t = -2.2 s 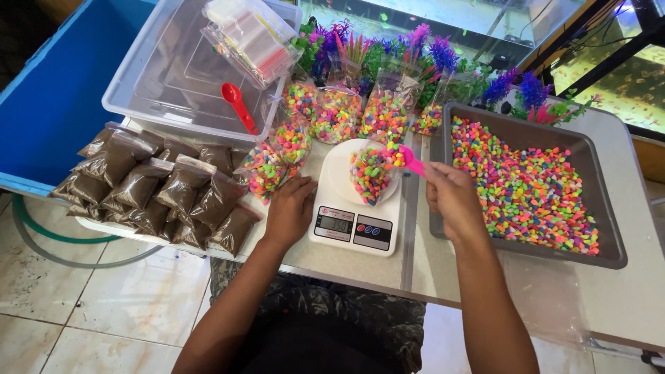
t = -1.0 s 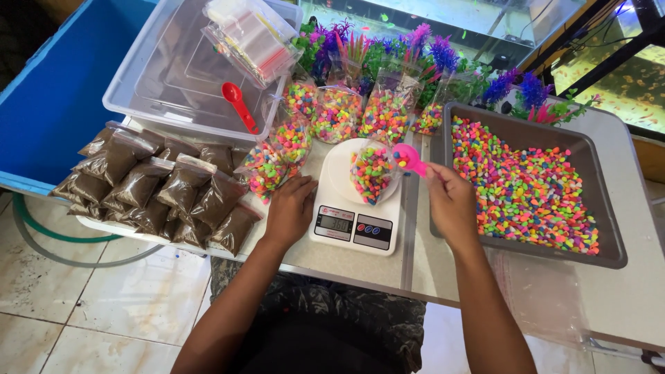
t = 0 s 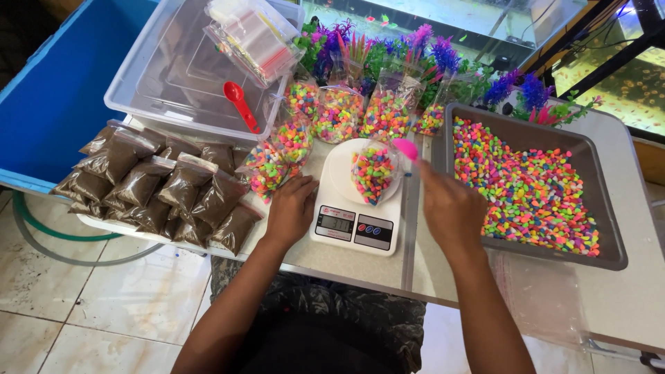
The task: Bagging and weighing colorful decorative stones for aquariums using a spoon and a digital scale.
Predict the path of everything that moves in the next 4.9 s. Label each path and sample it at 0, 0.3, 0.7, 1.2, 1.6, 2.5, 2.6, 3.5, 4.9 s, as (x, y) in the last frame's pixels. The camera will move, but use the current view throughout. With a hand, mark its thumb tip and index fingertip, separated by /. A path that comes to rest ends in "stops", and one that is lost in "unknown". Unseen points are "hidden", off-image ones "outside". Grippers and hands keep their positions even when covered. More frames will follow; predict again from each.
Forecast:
pink plastic spoon: (412, 154) (493, 163) (494, 189) (492, 196) (491, 204) (500, 191) (499, 189) (410, 157) (415, 154)
right hand: (430, 175)/(419, 162) (500, 174)/(502, 165) (503, 194)/(502, 192) (503, 203)/(503, 198) (503, 207)/(493, 208) (516, 197)/(532, 224) (515, 194)/(530, 222) (425, 161)/(415, 165) (432, 162)/(418, 159)

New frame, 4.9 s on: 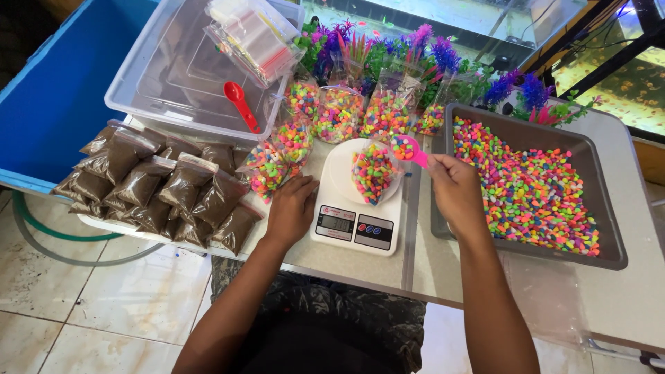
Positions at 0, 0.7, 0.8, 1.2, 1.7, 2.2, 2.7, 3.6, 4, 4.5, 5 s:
pink plastic spoon: (417, 155) (414, 155) (412, 153) (414, 154) (414, 153) (413, 153) (413, 154) (416, 154) (418, 154) (440, 157) (482, 171)
right hand: (433, 162)/(420, 160) (430, 162)/(417, 160) (428, 164)/(418, 160) (432, 165)/(419, 159) (431, 161)/(421, 155) (429, 162)/(420, 156) (429, 162)/(419, 156) (432, 165)/(422, 158) (434, 166)/(425, 159) (455, 169)/(449, 161) (485, 180)/(486, 177)

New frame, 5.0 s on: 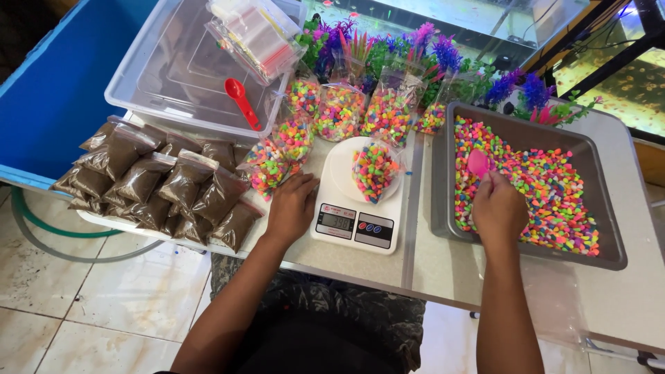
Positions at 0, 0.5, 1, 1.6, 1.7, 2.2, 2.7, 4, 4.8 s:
pink plastic spoon: (482, 169) (481, 182) (488, 174) (436, 153) (457, 155) (491, 188) (490, 190) (495, 195) (495, 195)
left hand: (312, 192)/(319, 182) (312, 192)/(318, 182) (311, 193)/(318, 180) (312, 192)/(318, 182) (313, 192)/(319, 182) (311, 192)/(319, 182) (308, 193)/(317, 179) (389, 134)/(375, 116) (385, 135)/(385, 125)
right hand: (486, 178)/(486, 175) (494, 190)/(490, 185) (503, 185)/(502, 198) (446, 168)/(443, 155) (466, 171)/(463, 159) (496, 198)/(498, 193) (493, 199)/(498, 196) (399, 163)/(395, 169) (406, 159)/(401, 163)

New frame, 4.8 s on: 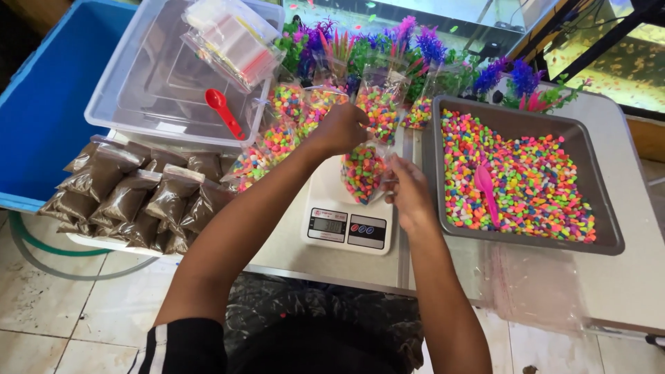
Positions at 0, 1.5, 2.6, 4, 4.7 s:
clear bag of colorful stones: (365, 172) (366, 174) (366, 176) (408, 153) (410, 149)
left hand: (371, 135)/(371, 124) (369, 134)/(375, 132) (363, 163)/(376, 119) (407, 134)/(423, 135) (428, 91)/(448, 77)
right hand: (394, 157)/(389, 161) (386, 164)/(420, 141) (395, 170)/(431, 154) (413, 149)/(406, 142) (391, 176)/(407, 163)

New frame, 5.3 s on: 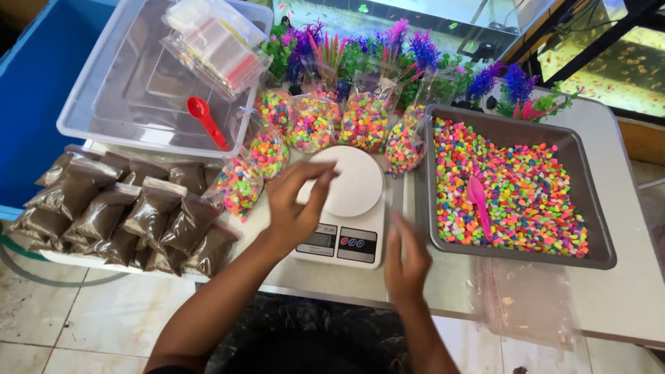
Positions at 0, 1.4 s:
left hand: (329, 172)/(337, 164) (287, 230)/(289, 218)
right hand: (391, 233)/(392, 217) (561, 308)/(559, 307)

